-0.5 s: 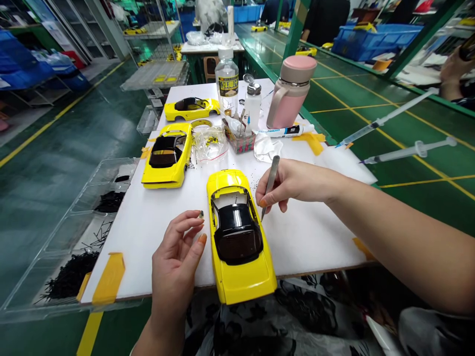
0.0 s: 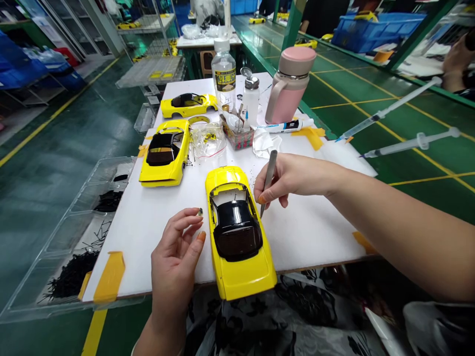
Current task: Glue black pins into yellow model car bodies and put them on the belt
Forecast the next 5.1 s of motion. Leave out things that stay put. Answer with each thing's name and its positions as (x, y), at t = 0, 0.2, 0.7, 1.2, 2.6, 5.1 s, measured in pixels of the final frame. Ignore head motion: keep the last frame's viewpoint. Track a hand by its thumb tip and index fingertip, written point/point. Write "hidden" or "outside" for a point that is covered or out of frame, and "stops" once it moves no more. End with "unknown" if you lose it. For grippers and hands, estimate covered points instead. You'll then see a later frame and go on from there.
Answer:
metal tweezers: (268, 182) (291, 171) (272, 245) (272, 254) (278, 250) hidden
right hand: (260, 201)/(258, 201) (274, 188)/(271, 188) (279, 237)/(260, 216) (280, 239)/(261, 217) (283, 236)/(262, 219) outside

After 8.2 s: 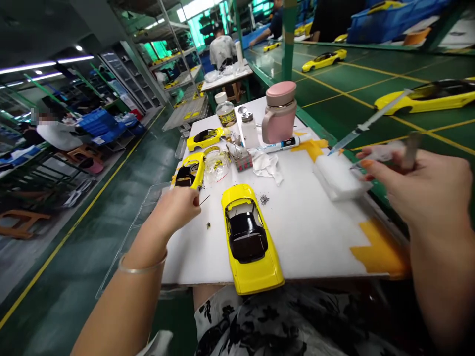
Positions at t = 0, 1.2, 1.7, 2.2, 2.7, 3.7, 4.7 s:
metal tweezers: (410, 150) (356, 228) (313, 252) (280, 249) (284, 247) (313, 232) (325, 209)
glue syringe with purple needle: (382, 154) (317, 235) (280, 259) (257, 259) (260, 255) (286, 247) (295, 220)
thin black pin: (205, 199) (255, 216) (206, 186) (202, 192) stops
left hand: (196, 209)/(197, 209) (242, 245)/(257, 226) (216, 200)/(221, 192) (208, 200)/(203, 198) (209, 200)/(206, 196) stops
right hand: (365, 162)/(362, 162) (349, 213)/(325, 235) (310, 239)/(291, 268) (271, 244)/(267, 264) (276, 243)/(274, 262) (302, 230)/(299, 249) (314, 205)/(308, 225)

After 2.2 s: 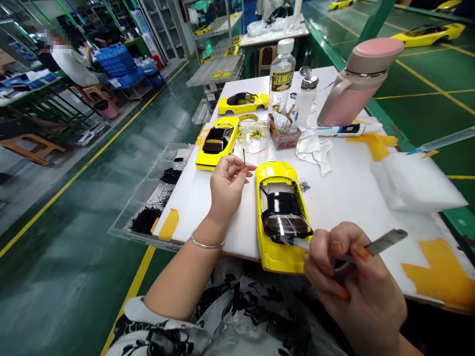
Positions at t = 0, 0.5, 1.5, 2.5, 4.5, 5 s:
metal tweezers: (371, 249) (377, 248) (433, 241) (445, 216) hidden hidden
glue syringe with purple needle: (315, 248) (317, 245) (351, 245) (364, 218) outside outside
right hand: (354, 240)/(342, 260) (362, 239)/(351, 260) (406, 234)/(391, 255) (424, 207)/(401, 229) unknown

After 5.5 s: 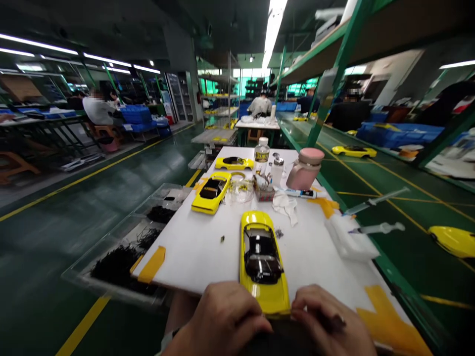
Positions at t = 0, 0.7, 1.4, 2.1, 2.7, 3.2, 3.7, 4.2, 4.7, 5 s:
metal tweezers: hidden hidden hidden (357, 301) (350, 240) (305, 224) stops
left hand: (274, 325)/(257, 322) (235, 262)/(230, 248) (249, 274)/(243, 235) (251, 273)/(244, 235) (257, 269)/(247, 238) (247, 260)/(240, 240) stops

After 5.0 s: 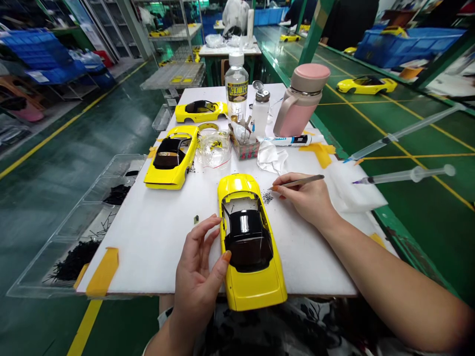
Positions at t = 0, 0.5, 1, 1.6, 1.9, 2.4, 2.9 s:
metal tweezers: (297, 182) (305, 182) (295, 209) (291, 212) (329, 204) (297, 252) (302, 257)
right hand: (273, 186)/(274, 187) (277, 190)/(278, 190) (281, 225)/(276, 234) (281, 226)/(274, 237) (292, 220)/(285, 221) (296, 247)/(277, 226) (292, 247)/(276, 225)

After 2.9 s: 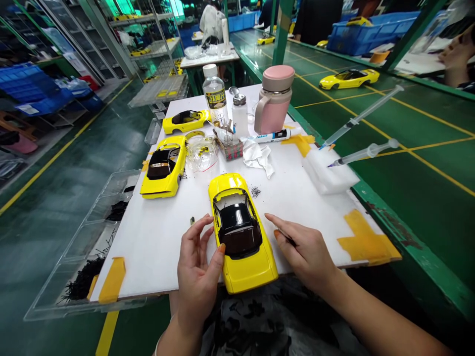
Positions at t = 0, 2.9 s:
metal tweezers: (288, 238) outside
left hand: (221, 243)/(206, 220) (209, 244)/(201, 226)
right hand: (279, 231)/(264, 214) outside

